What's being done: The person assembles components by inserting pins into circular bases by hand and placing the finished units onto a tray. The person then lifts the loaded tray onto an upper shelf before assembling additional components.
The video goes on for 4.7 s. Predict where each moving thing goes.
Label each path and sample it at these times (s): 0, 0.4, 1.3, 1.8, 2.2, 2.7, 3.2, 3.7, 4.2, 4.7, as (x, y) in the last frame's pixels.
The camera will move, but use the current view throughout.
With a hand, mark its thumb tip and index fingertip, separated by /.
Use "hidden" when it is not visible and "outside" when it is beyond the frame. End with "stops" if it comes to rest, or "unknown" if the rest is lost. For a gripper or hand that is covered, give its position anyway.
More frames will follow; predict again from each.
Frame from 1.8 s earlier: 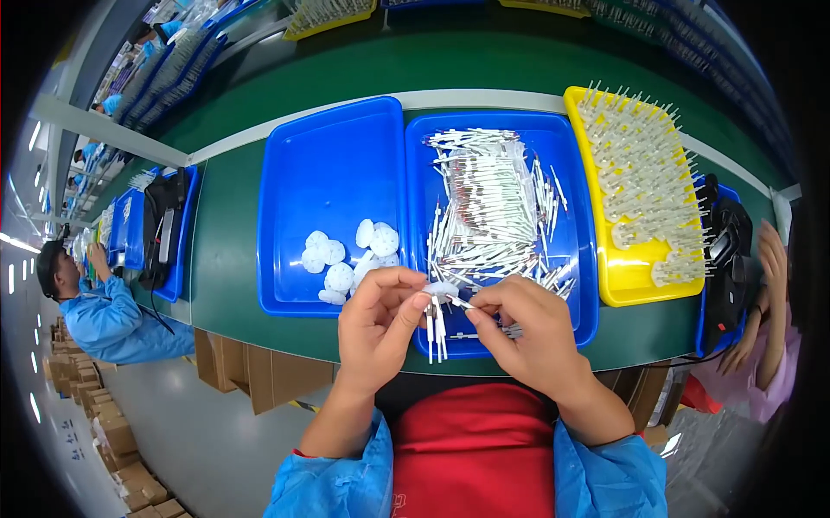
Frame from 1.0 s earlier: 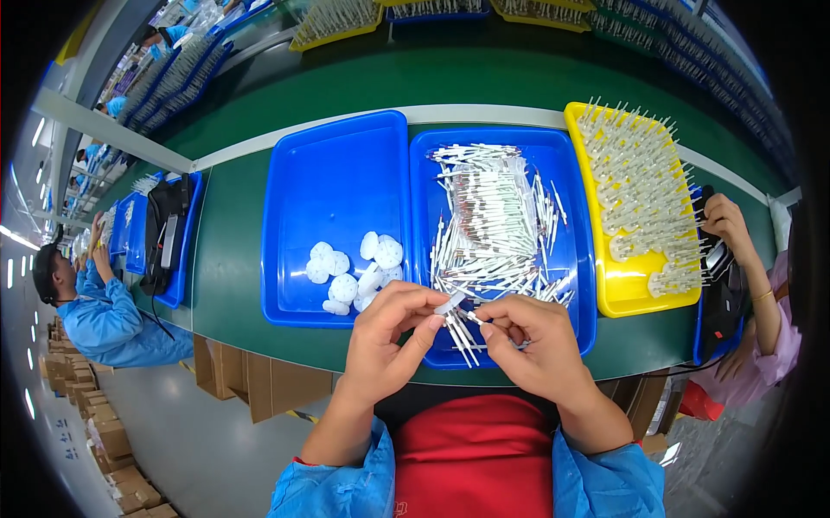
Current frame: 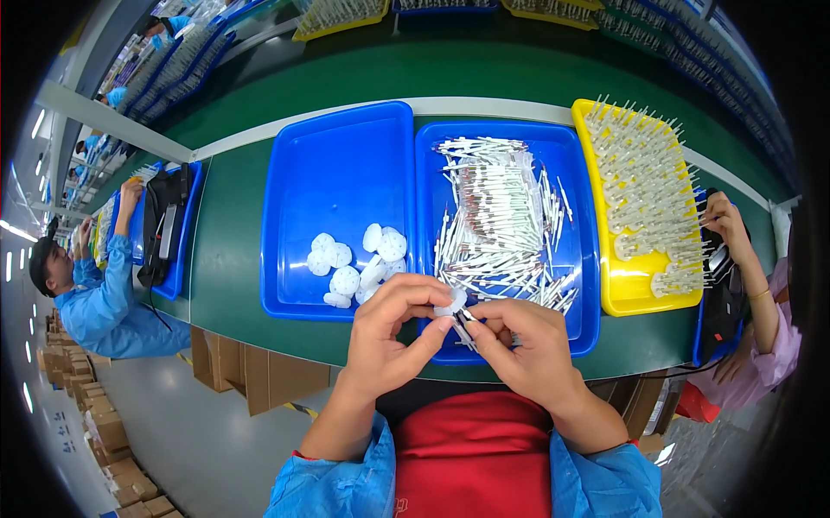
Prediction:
white perforated round base: (451, 300) (457, 312) (456, 318) (460, 315) (452, 299) (440, 296) (453, 298) (454, 298) (460, 306) (459, 311)
left hand: (444, 318)/(448, 297) (451, 323)/(448, 308) (452, 336)/(458, 311) (456, 333)/(454, 313) (445, 312)/(455, 290) (423, 297)/(423, 262) (436, 309)/(442, 284) (441, 315)/(446, 294) (454, 322)/(455, 303) (461, 321)/(453, 307)
right hand: (472, 328)/(475, 317) (470, 335)/(475, 331) (465, 343)/(469, 328) (468, 342)/(473, 328) (474, 325)/(481, 302) (491, 314)/(493, 301) (486, 320)/(489, 313) (482, 324)/(488, 311) (477, 327)/(486, 315) (476, 329)/(484, 321)

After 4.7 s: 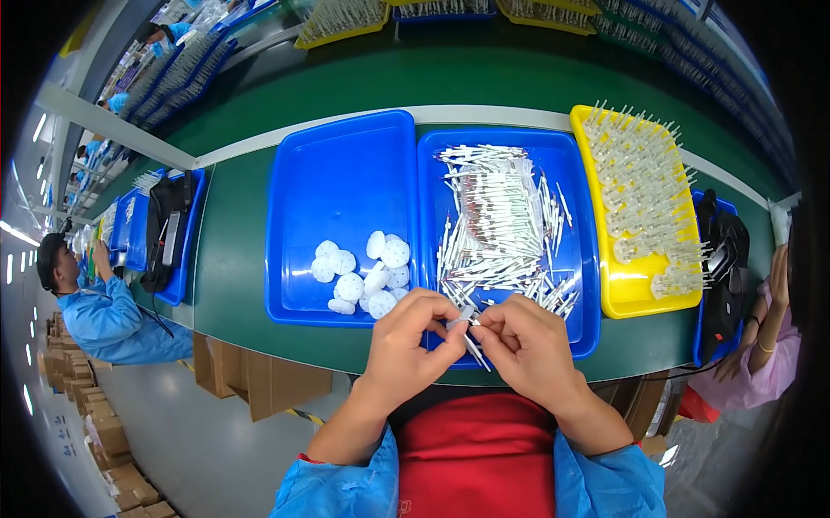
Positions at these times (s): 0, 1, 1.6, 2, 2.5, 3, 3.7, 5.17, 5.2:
white perforated round base: (462, 316) (467, 312) (468, 313) (473, 313) (524, 317) (649, 284) stops
left hand: (464, 326)/(456, 312) (460, 335)/(471, 309) (461, 335)/(462, 318) (461, 333)/(471, 316) (450, 324)/(443, 295) (394, 281)/(390, 255) (395, 267)/(391, 251) (453, 312)/(449, 286) (454, 313)/(451, 286)
right hand: (478, 333)/(487, 326) (475, 338)/(482, 323) (476, 338)/(484, 324) (482, 342)/(486, 327) (528, 337)/(539, 302) (629, 302)/(647, 275) (508, 314)/(513, 304) (485, 323)/(488, 312) (486, 323)/(489, 312)

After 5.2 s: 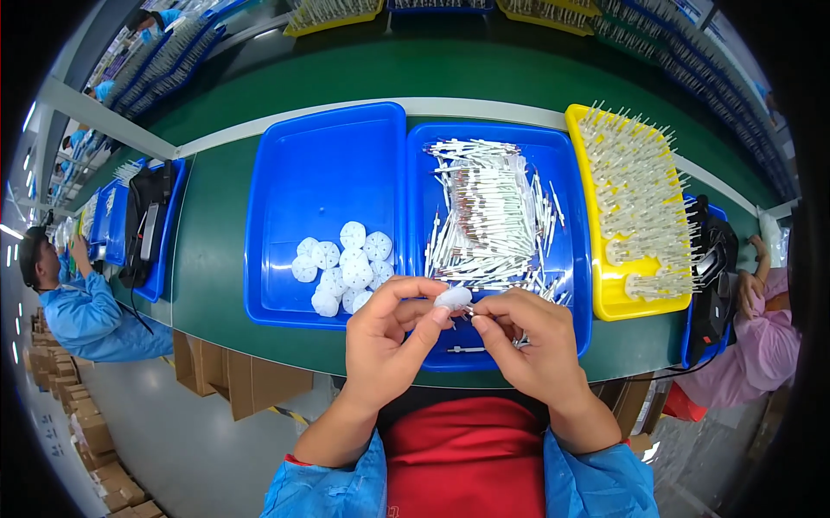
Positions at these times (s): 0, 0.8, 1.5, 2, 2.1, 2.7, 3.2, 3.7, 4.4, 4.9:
white perforated round base: (453, 299) (454, 307) (454, 318) (453, 317) (454, 318) (427, 299) (434, 296) (448, 301) stops
thin white pin: (472, 313) (471, 319) (467, 328) (464, 336) (464, 337) hidden hidden hidden hidden hidden
thin white pin: hidden hidden hidden hidden hidden hidden (471, 300) (467, 319) stops
left hand: (442, 314)/(439, 286) (443, 322)/(445, 304) (453, 329)/(447, 315) (448, 338)/(438, 320) (444, 339)/(440, 319) (420, 318)/(413, 300) (418, 308)/(414, 287) (433, 313)/(436, 286) stops
right hand: (475, 325)/(479, 313) (469, 334)/(477, 321) (466, 338)/(477, 331) (460, 345)/(469, 334) (459, 347)/(469, 336) (463, 325)/(467, 306) (480, 319)/(488, 309) (473, 332)/(471, 315) (482, 325)/(472, 307) (474, 324)/(472, 313)

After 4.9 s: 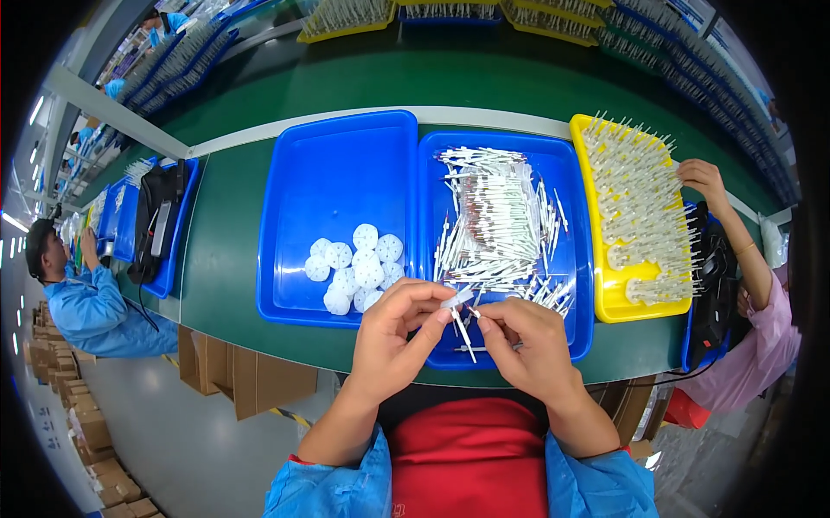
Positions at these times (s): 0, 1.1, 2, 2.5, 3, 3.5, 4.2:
white perforated round base: (456, 299) (458, 309) (463, 302) (462, 302) (431, 286) (449, 300) (452, 303)
left hand: (443, 315)/(448, 292) (458, 319)/(452, 305) (465, 319)/(456, 301) (457, 316)/(458, 286) (420, 300)/(416, 287) (432, 309)/(433, 286) (439, 320)/(445, 299)

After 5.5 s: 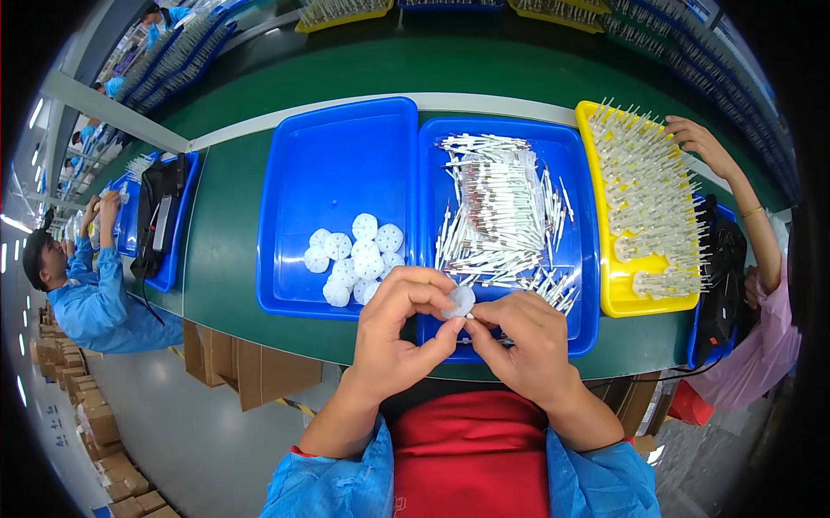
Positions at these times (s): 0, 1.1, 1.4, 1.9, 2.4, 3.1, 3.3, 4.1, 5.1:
white perforated round base: (459, 302) (466, 301) (466, 302) (445, 285) (454, 291) (457, 291) (457, 289) (460, 305) (464, 305)
thin white pin: hidden hidden hidden (487, 288) (475, 302) (482, 305) (479, 308) (474, 318) (472, 322)
left hand: (458, 320)/(451, 302) (459, 321)/(457, 301) (457, 319)/(466, 296) (424, 293)/(432, 271) (438, 301)/(440, 274) (445, 306)/(450, 283) (443, 306)/(448, 285) (457, 316)/(451, 302) (457, 325)/(462, 302)
right hand: (469, 326)/(476, 314) (470, 330)/(478, 318) (469, 332)/(476, 318) (499, 302)/(500, 288) (480, 312)/(489, 300) (487, 318)/(491, 312) (484, 322)/(488, 314) (473, 330)/(485, 328) (472, 331)/(477, 319)

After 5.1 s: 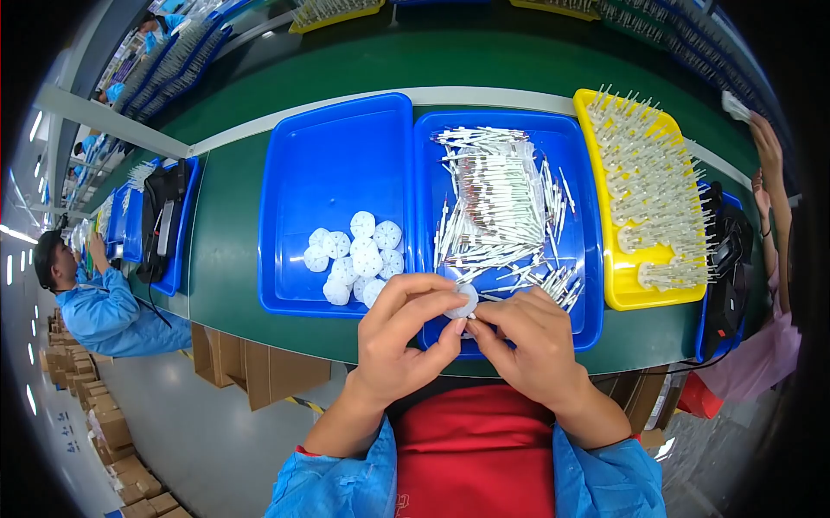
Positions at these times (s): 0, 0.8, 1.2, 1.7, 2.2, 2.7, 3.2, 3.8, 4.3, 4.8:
white perforated round base: (463, 300) (462, 307) (463, 301) (431, 288) (444, 289) (451, 291) (454, 291) (452, 291) (461, 297) (461, 298)
left hand: (457, 321)/(460, 298) (455, 329)/(456, 311) (450, 316)/(455, 293) (415, 292)/(414, 269) (427, 299)/(430, 274) (441, 306)/(444, 282) (438, 307)/(445, 286) (440, 305)/(445, 284) (455, 316)/(455, 293) (460, 311)/(454, 295)
right hand: (472, 326)/(477, 314) (470, 336)/(476, 321) (470, 332)/(478, 314) (474, 316)/(476, 300) (477, 315)/(481, 304) (487, 321)/(487, 308) (492, 321)/(495, 312) (483, 322)/(485, 312) stops

